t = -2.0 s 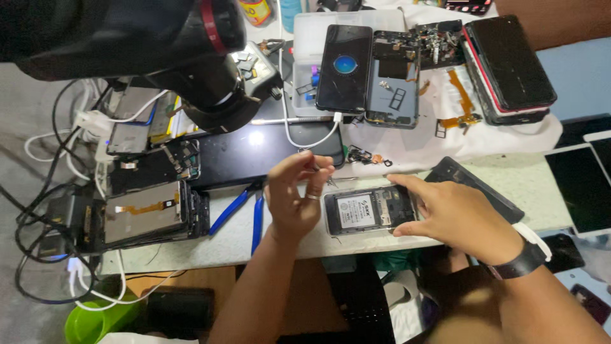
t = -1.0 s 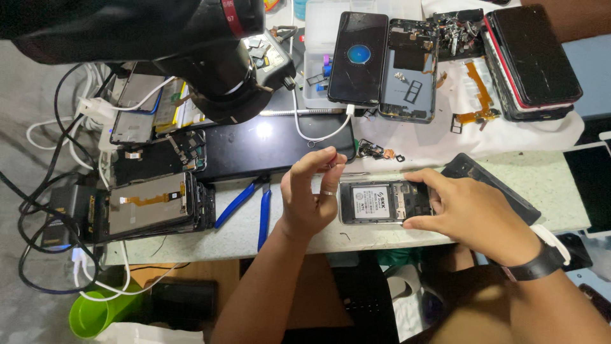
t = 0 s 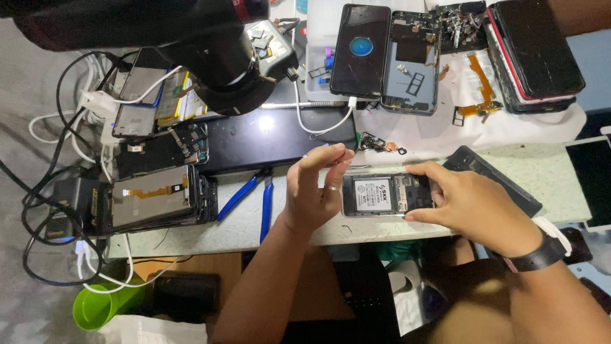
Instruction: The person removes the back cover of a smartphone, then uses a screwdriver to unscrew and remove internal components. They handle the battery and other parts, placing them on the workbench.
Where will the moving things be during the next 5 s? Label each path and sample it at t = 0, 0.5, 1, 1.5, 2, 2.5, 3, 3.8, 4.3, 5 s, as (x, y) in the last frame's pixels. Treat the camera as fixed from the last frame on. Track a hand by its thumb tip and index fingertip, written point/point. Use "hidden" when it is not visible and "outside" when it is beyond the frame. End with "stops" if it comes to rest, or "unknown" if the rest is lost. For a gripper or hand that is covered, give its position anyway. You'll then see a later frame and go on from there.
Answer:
left hand: (346, 160)/(338, 149) (344, 159)/(334, 145) (346, 158)/(338, 144) (354, 162)/(339, 143) (351, 162)/(343, 148) (359, 163)/(350, 147) (349, 162)/(348, 147) (348, 162)/(343, 146) (347, 158)/(327, 144) (333, 159)/(303, 142)
right hand: (406, 218)/(409, 169) (406, 219)/(409, 170) (406, 219)/(408, 170) (407, 220)/(410, 171) (406, 218)/(410, 170) (407, 218)/(410, 170) (362, 184)/(369, 175) (350, 189)/(354, 177) (349, 188)/(355, 176) (364, 175)/(366, 170)

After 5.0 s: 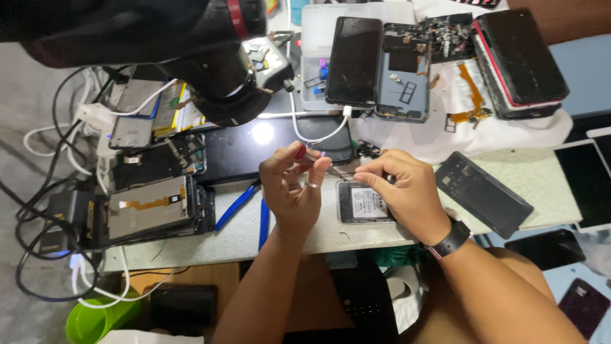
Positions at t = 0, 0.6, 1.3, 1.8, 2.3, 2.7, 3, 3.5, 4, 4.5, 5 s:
opened smartphone with white-labelled battery: (378, 204) (378, 204) (378, 204) (378, 204) (378, 204) (388, 200) (387, 198) (382, 196) stops
small screwdriver with red cap: (323, 164) (331, 163) (338, 166) (330, 163) (326, 163) (323, 175) (328, 183) (345, 195) (351, 195) (351, 195) (346, 192)
left hand: (329, 164)/(299, 148) (339, 165)/(308, 147) (354, 172)/(330, 152) (346, 169)/(320, 151) (331, 164)/(309, 149) (334, 176)/(315, 159) (337, 181)/(322, 166) (350, 197)/(341, 188) (352, 195)/(344, 187) (353, 200)/(348, 192) (364, 201)/(349, 189)
right hand: (359, 180)/(361, 174) (356, 192)/(362, 182) (536, 9)/outside outside (383, 233)/(379, 186) (386, 225)/(380, 184) (389, 222)/(380, 178) (386, 220)/(380, 174) (387, 219)/(381, 175) stops

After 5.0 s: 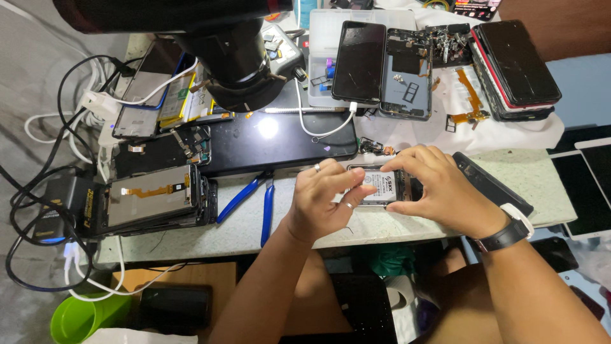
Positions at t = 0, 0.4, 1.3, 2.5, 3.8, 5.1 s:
opened smartphone with white-labelled battery: (390, 185) (392, 187) (378, 196) (382, 196) stops
small screwdriver with red cap: (358, 178) (376, 177) (350, 191) (334, 181) (335, 168) (359, 186)
left hand: (374, 188)/(363, 173) (370, 193)/(370, 180) (358, 200)/(352, 181) (352, 186)/(327, 164) (350, 165)/(313, 150) (360, 187)/(348, 170)
right hand: (391, 211)/(387, 171) (391, 211)/(387, 172) (363, 220)/(356, 195) (366, 218)/(355, 192) (364, 196)/(381, 191) (391, 219)/(380, 205)

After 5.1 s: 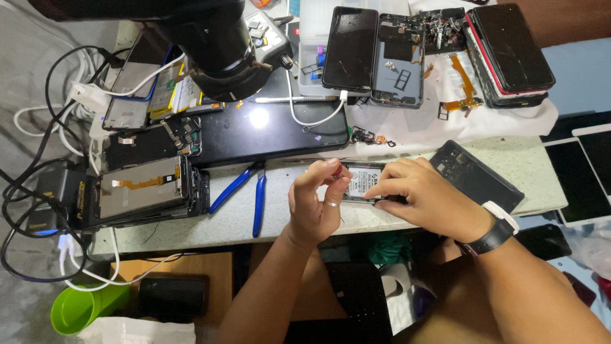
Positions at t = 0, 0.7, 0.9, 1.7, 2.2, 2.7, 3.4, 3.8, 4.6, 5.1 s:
small screwdriver with red cap: (345, 178) (365, 184) (373, 182) (379, 185) (395, 190) (390, 189) (381, 190) stops
left hand: (347, 179)/(333, 162) (370, 188)/(361, 173) (376, 187)/(372, 172) (381, 189)/(381, 172) (394, 197)/(396, 184) (374, 200)/(393, 181) (387, 202)/(381, 181) (379, 195)/(380, 178) (386, 202)/(380, 183) (392, 198)/(389, 176)
right hand: (380, 210)/(368, 197) (381, 210)/(376, 198) (381, 210)/(376, 197) (380, 211)/(377, 197) (509, 22)/(500, 2) outside (394, 206)/(387, 189) (378, 207)/(380, 197) (376, 208)/(380, 204) (376, 208)/(386, 207)

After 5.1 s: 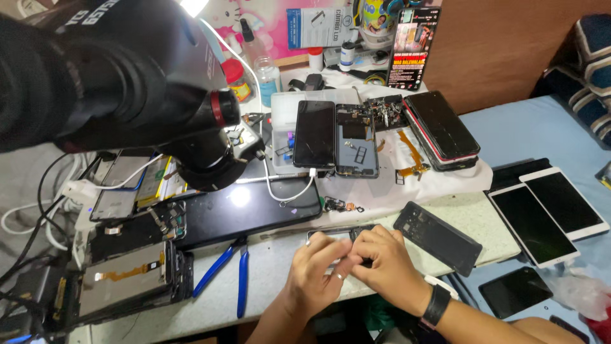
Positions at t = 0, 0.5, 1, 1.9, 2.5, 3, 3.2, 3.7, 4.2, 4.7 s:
small screwdriver with red cap: (345, 253) (341, 249) (321, 240) (316, 226) (313, 226) (317, 229) (316, 228) (330, 233) (342, 238) (354, 242)
left hand: (358, 257)/(349, 239) (351, 256)/(335, 240) (332, 246)/(307, 223) (325, 232)/(296, 202) (323, 232)/(293, 203) (328, 235)/(298, 206) (326, 233)/(297, 207) (338, 242)/(319, 216) (345, 248)/(335, 227) (353, 252)/(345, 234)
right hand: (349, 266)/(358, 265) (349, 269)/(349, 266) (349, 254)/(351, 254) (349, 253)/(346, 247) (343, 257)/(344, 249) (368, 268)/(365, 249) (373, 270)/(366, 256) (375, 266)/(369, 252) stops

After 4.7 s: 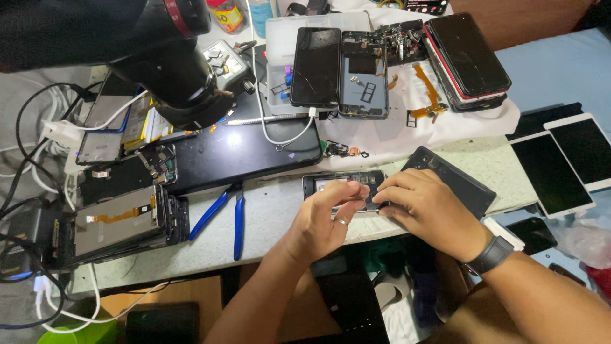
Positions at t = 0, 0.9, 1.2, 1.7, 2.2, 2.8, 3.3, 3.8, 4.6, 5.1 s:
small screwdriver with red cap: (362, 193) (394, 200) (385, 192) (368, 189) (382, 193) (386, 196) (380, 194) (378, 196) (359, 186) (340, 179)
left hand: (360, 205)/(351, 184) (368, 211)/(393, 189) (381, 206)/(383, 183) (377, 202)/(371, 179) (377, 203)/(381, 183) (380, 206)/(382, 186) (380, 204)/(376, 185) (386, 212)/(381, 188) (373, 196)/(359, 170) (354, 182)/(320, 156)
right hand: (383, 216)/(379, 202) (377, 216)/(372, 201) (376, 219)/(371, 203) (375, 218)/(373, 200) (377, 217)/(374, 191) (397, 197)/(394, 192) (390, 204)/(394, 201) (398, 202)/(394, 184) (385, 221)/(381, 201) (372, 209)/(378, 205)

